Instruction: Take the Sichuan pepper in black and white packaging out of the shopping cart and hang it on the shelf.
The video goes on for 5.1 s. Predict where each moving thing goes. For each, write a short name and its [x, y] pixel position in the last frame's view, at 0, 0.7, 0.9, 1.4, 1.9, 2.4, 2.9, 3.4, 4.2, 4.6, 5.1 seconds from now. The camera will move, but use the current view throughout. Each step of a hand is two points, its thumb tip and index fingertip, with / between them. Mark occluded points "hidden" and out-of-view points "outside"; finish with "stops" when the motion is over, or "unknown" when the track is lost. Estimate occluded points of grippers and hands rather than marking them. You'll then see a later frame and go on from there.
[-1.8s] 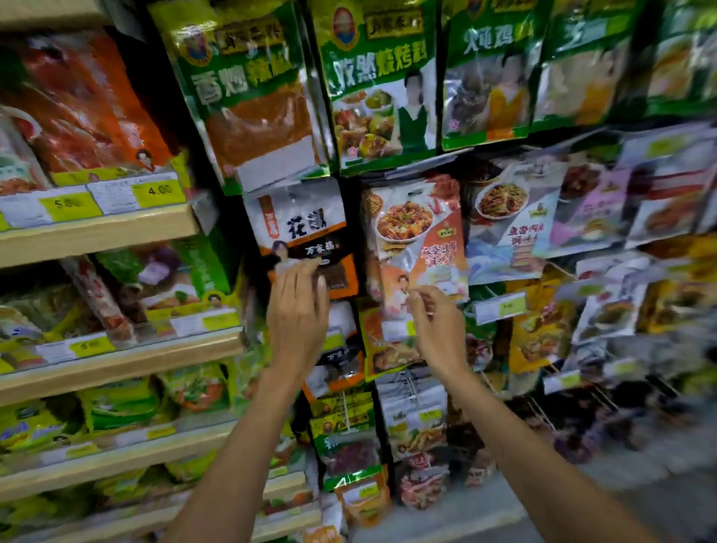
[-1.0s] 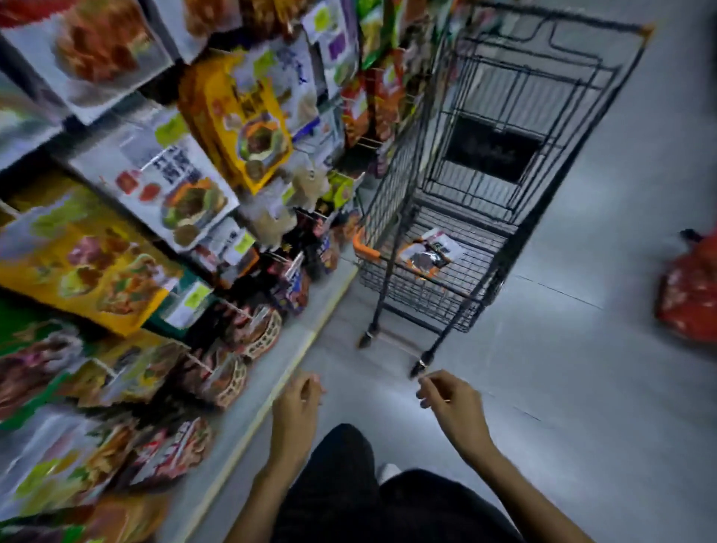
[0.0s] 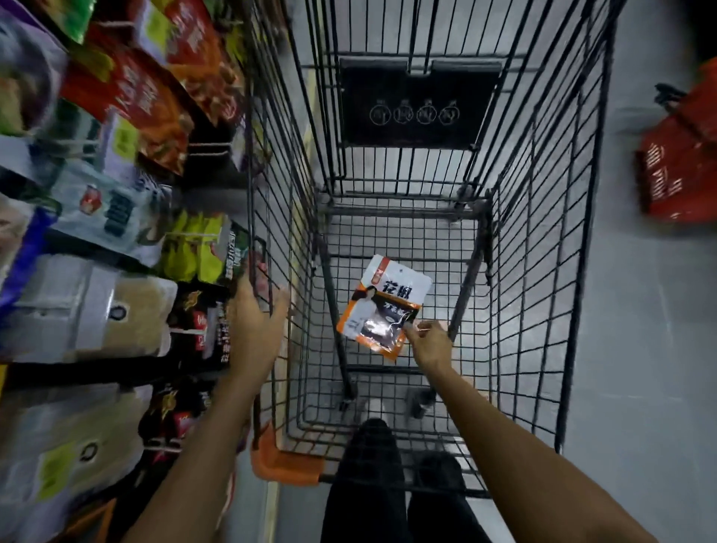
black and white Sichuan pepper packet: [384, 306] [406, 307] [428, 307] [418, 336] outside hidden hidden hidden hidden hidden hidden
left hand: [281, 284]/[255, 268] [272, 282]/[273, 278] [264, 282]/[269, 278] [200, 396]/[209, 370] unknown
right hand: [406, 321]/[414, 329] [404, 320]/[413, 322] [425, 319]/[433, 314] [444, 371]/[439, 357] outside unknown

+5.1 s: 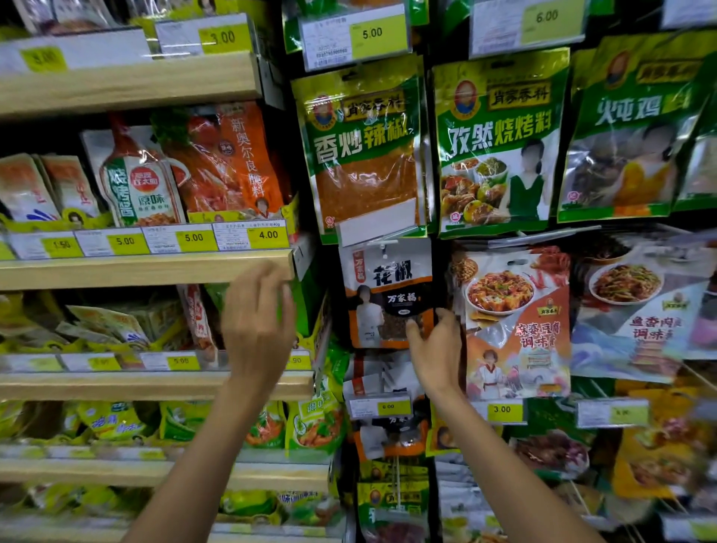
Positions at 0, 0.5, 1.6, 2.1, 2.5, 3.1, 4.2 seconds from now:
black and white Sichuan pepper packet: [389, 293] [387, 294] [387, 318] [383, 310] stops
left hand: [281, 281]/[278, 269] [380, 275]/[370, 287] [376, 282]/[362, 277] [398, 310]/[393, 295] [502, 333]/[468, 330] [507, 311]/[444, 285] [502, 303]/[445, 283]
right hand: [412, 317]/[437, 306] [384, 272]/[422, 254] [387, 289]/[420, 265] [489, 317]/[504, 299] [520, 333]/[542, 321] [511, 316]/[539, 288] [503, 317]/[532, 282]

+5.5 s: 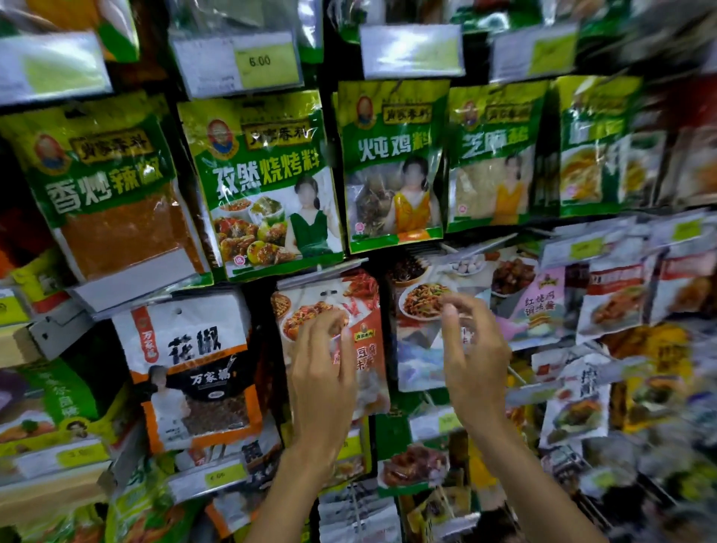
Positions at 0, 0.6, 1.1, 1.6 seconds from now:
left hand: [345, 326]/[343, 313] [595, 146]/[582, 152] [574, 156]/[514, 155] [562, 155]/[509, 162]
right hand: [448, 307]/[440, 296] [644, 148]/[633, 146] [594, 154]/[599, 124] [577, 155]/[583, 125]

